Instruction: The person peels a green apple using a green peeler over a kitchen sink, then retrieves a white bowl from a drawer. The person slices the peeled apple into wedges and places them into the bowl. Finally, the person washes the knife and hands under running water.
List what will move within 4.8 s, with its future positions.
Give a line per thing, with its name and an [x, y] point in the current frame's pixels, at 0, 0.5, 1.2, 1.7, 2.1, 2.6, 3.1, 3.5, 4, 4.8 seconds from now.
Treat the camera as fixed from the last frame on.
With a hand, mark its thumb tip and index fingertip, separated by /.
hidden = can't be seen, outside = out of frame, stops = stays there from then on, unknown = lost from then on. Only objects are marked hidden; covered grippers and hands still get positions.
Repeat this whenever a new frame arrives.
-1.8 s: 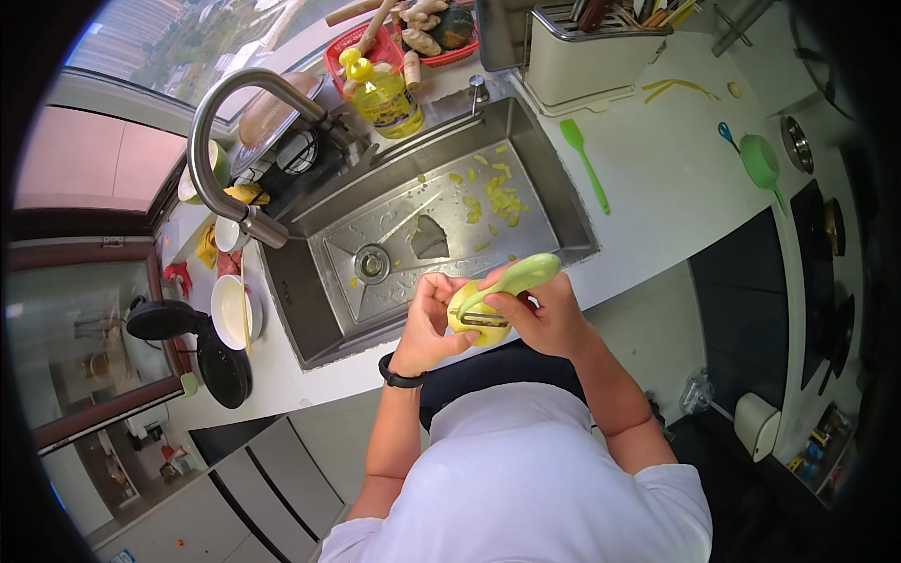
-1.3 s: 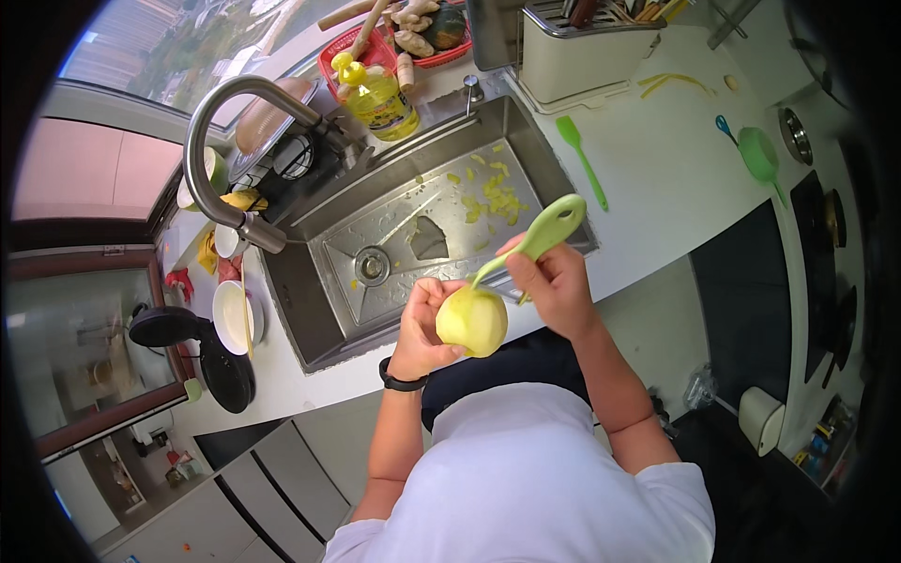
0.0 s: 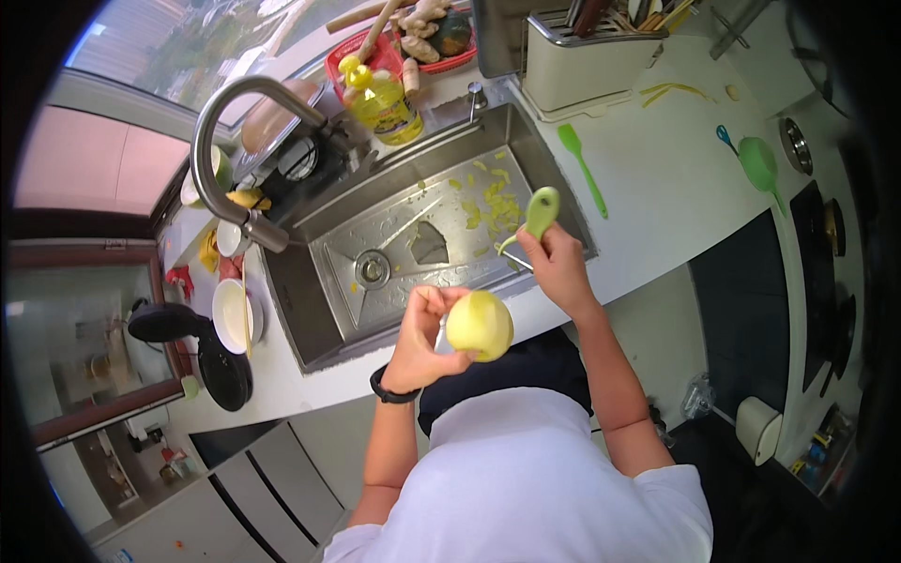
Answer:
peeled apple: [479, 327] [482, 325] [486, 327] [480, 336] [481, 334] [480, 324] [493, 341] [492, 337] [504, 354] [478, 310]
green peeler: [534, 225] [510, 305] [518, 280] [555, 227] [514, 293] [524, 251] [505, 237] [519, 257] [511, 261] [511, 219]
left hand: [474, 350]/[444, 303] [480, 354]/[446, 307] [483, 356]/[446, 318] [477, 365]/[437, 333] [482, 356]/[444, 336] [484, 346]/[452, 335] [504, 366]/[462, 364] [481, 355]/[459, 363] [474, 364]/[458, 381] [463, 326]/[454, 338]
right hand: [521, 238]/[520, 233] [492, 308]/[492, 299] [499, 295]/[497, 283] [533, 240]/[531, 240] [491, 304]/[489, 295] [505, 264]/[504, 260] [505, 257]/[510, 253] [501, 278]/[497, 268] [502, 272]/[505, 268] [508, 241]/[518, 240]

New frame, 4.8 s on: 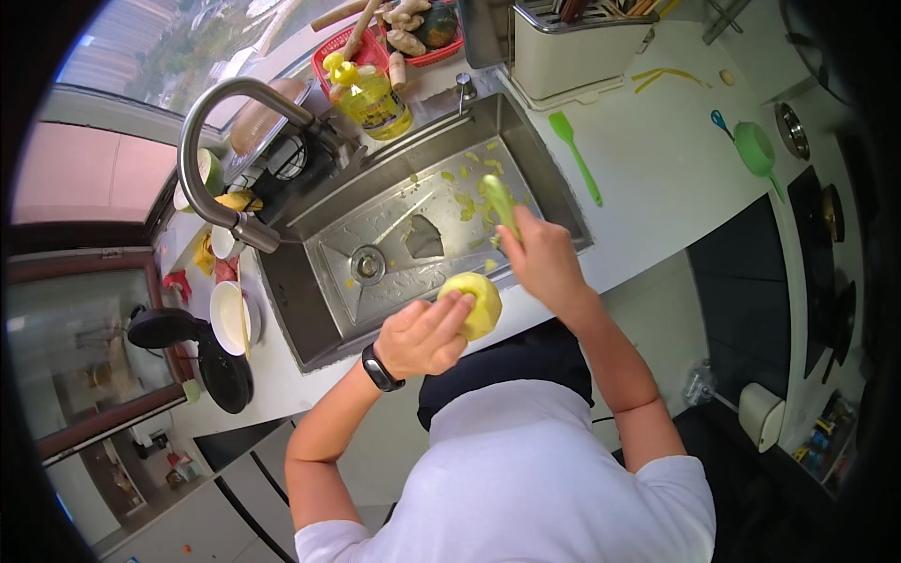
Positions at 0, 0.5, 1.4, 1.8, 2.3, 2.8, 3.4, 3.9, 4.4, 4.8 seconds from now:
green peeler: [501, 211] [525, 224] [498, 262] [526, 217] [469, 278] [465, 281] [502, 258] [515, 247] [513, 206] [468, 298]
left hand: [456, 321]/[447, 334] [471, 325]/[435, 318] [469, 344]/[429, 298] [466, 323]/[429, 285] [467, 320]/[433, 276] [469, 315]/[434, 271] [471, 324]/[434, 279] [470, 333]/[435, 286] [470, 340]/[437, 289] [473, 322]/[443, 271]
right hand: [499, 233]/[509, 231] [503, 234]/[495, 230] [481, 274]/[476, 262] [504, 236]/[498, 228] [480, 259]/[478, 253] [464, 283]/[461, 269] [485, 273]/[483, 259] [492, 262]/[486, 249] [503, 231]/[499, 226] [469, 288]/[461, 279]

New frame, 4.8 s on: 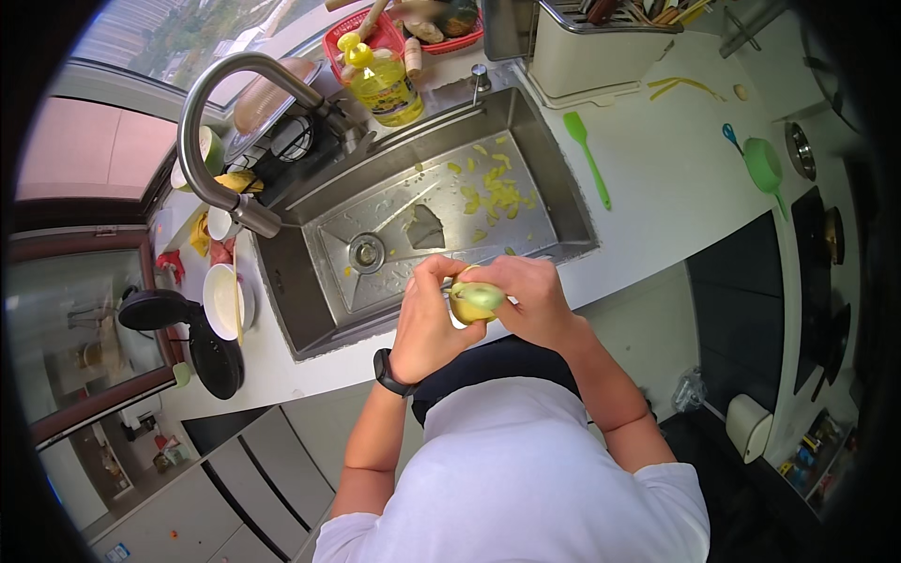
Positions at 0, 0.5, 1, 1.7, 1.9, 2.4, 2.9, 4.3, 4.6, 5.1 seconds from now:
peeled apple: [473, 300] [469, 297] [469, 297] [463, 294] [457, 291] [456, 293] [456, 292] [419, 280] [441, 275] [539, 232]
green peeler: [479, 296] [524, 236] [480, 293] [507, 256] [533, 255] [471, 306] [540, 241] [560, 202] [563, 221] [620, 158]
left hand: [479, 319]/[453, 266] [472, 317]/[449, 269] [472, 321]/[454, 271] [465, 317]/[447, 268] [461, 314]/[441, 265] [463, 314]/[447, 273] [461, 311]/[434, 270] [387, 289]/[427, 259] [410, 281]/[446, 261] [511, 238]/[529, 226]
right hand: [479, 286]/[473, 276] [507, 253]/[507, 242] [503, 313]/[487, 292] [508, 285]/[502, 264] [525, 278]/[513, 248] [484, 328]/[476, 311] [528, 252]/[522, 244] [543, 212]/[534, 219] [553, 218]/[548, 235] [611, 159]/[610, 175]

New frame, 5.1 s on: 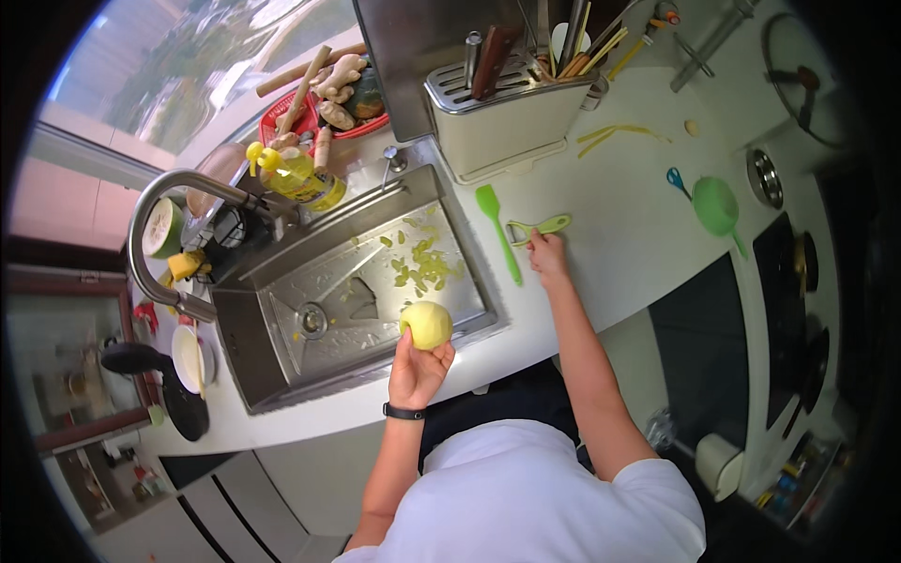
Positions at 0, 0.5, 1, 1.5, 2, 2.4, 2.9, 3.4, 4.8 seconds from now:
peeled apple: [425, 325] [503, 287] [521, 306] [514, 314] stops
green peeler: [539, 227] [527, 210] stops
black dish drawer: hidden hidden hidden hidden hidden hidden hidden [628, 303] [639, 358]
left hand: [404, 329]/[428, 313] [482, 298]/[493, 287] [521, 311]/[494, 318] [510, 318]/[486, 327] [501, 326]/[499, 332] [565, 342]/[569, 336] [542, 334]/[555, 321] [549, 364]/[563, 341] [602, 364]/[600, 358]
right hand: [534, 227]/[532, 245] [545, 251]/[548, 263] [621, 327]/[618, 339] [609, 325]/[605, 334] [619, 342]/[614, 349] [629, 296]/[625, 296] [648, 286]/[650, 282] [655, 310]/[655, 295] [625, 346]/[619, 347]

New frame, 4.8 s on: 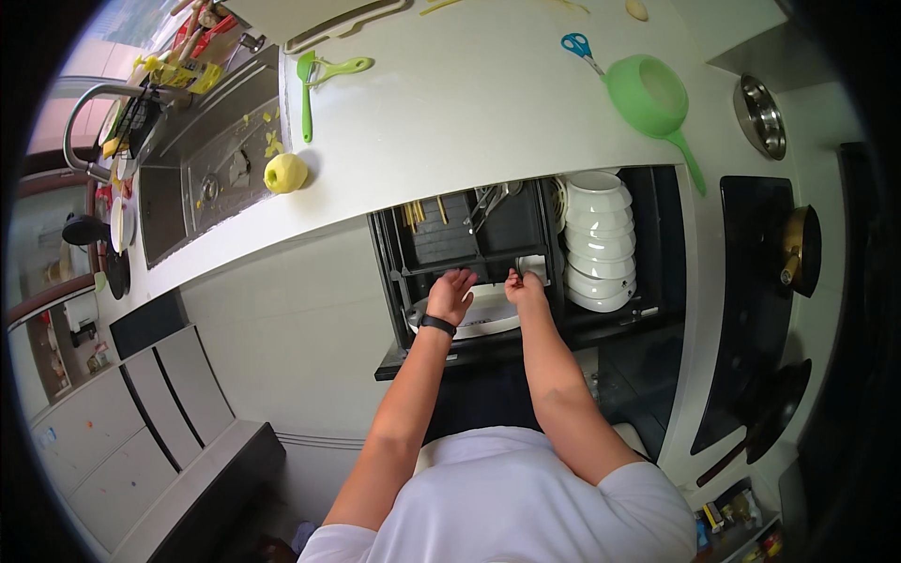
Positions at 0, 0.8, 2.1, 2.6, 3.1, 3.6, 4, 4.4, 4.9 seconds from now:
small white bowl: hidden hidden [492, 245] [463, 240] [385, 161] [354, 128] [350, 120] [338, 114] [338, 114]
left hand: [454, 272]/[463, 267] [447, 252]/[460, 247] [480, 245]/[469, 244] [449, 267]/[431, 253] [358, 206]/[356, 198] [348, 164]/[338, 166] [351, 161]/[339, 159] [284, 197]/[277, 192] [306, 190]/[303, 178]
right hand: [524, 270]/[513, 269] [514, 259]/[503, 266] [502, 232]/[521, 230] [484, 260]/[507, 217] [428, 195]/[439, 140] [392, 125]/[395, 101] [381, 104]/[388, 97] [367, 138]/[384, 110] [306, 192]/[321, 184]

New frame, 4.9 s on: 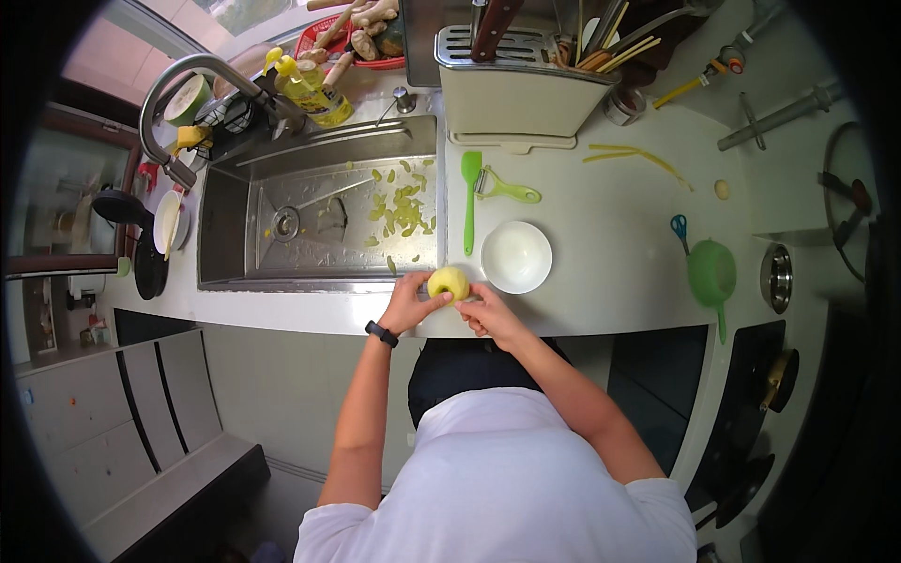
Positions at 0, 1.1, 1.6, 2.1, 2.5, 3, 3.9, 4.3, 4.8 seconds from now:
peeled apple: [449, 286] [476, 292] [479, 288] [496, 298] [502, 303] [495, 280] stops
steel knife with serrated edge: [476, 20] hidden outside [533, 216] [516, 277] [528, 244] [492, 293] [495, 289] [513, 292]
left hand: [449, 297]/[437, 278] [466, 295]/[469, 282] [470, 289]/[474, 278] [471, 302]/[498, 265] [474, 311]/[502, 273] [490, 285]/[492, 271] [497, 292]/[499, 277] stops
right hand: [457, 305]/[460, 293] [470, 5]/outside outside [642, 248]/[637, 242] [593, 325]/[596, 308] [557, 307]/[562, 307] [531, 328]/[544, 334] [533, 325]/[545, 335] [544, 317]/[544, 342]

